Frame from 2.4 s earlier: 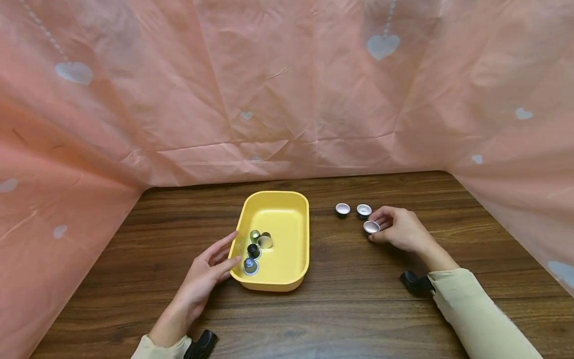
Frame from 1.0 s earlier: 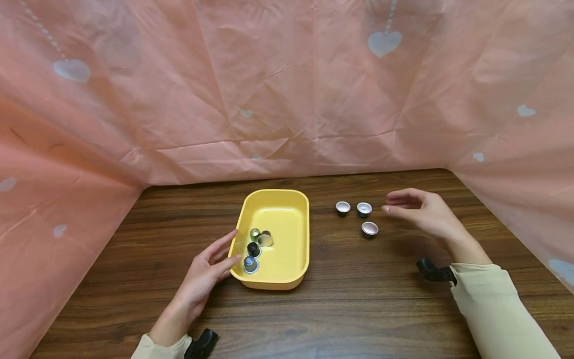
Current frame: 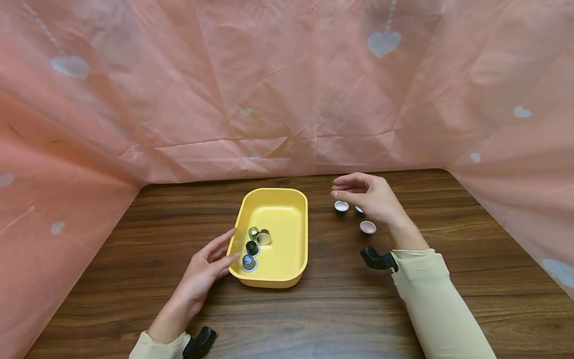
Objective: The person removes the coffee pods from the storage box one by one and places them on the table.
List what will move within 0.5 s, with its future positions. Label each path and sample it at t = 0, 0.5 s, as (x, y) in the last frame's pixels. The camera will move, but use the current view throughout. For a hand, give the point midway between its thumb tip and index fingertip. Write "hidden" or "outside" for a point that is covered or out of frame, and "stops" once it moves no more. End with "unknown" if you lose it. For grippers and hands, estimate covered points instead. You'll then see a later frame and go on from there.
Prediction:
right hand: (339, 188) (290, 184)

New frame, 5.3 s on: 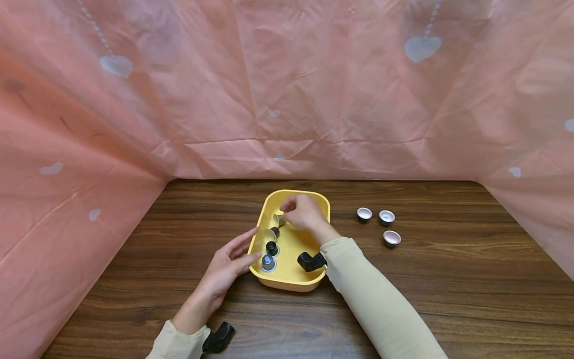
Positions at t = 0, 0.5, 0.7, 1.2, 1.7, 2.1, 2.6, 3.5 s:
green coffee pod with silver lid: (279, 219) (278, 220) (278, 220) (276, 220) (275, 220) (273, 219) (273, 212) (296, 195)
right hand: (287, 213) (282, 215) (285, 216) (285, 219) (283, 221) (281, 219) (278, 213) (300, 197)

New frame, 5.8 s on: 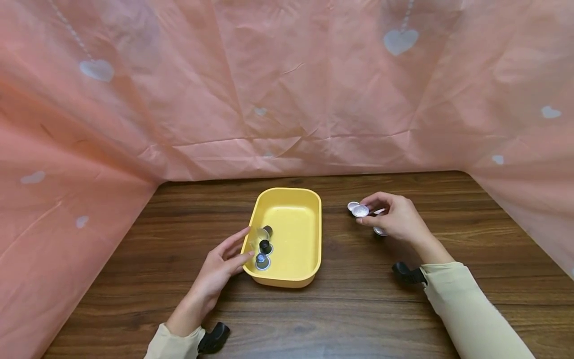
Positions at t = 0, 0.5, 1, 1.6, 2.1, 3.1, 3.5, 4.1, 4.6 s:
green coffee pod with silver lid: (361, 212) (357, 219) (354, 222) (355, 222) (356, 228) (352, 237) (351, 236) (351, 234) (352, 230)
right hand: (363, 214) (361, 219) (359, 223) (359, 224) (360, 228) (356, 236) (354, 238) (351, 236) (354, 231)

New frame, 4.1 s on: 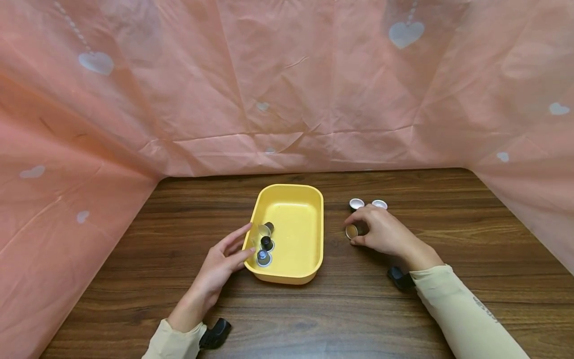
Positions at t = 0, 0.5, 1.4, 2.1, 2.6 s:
right hand: (353, 233) (356, 228) (373, 208) (371, 192) (325, 188)

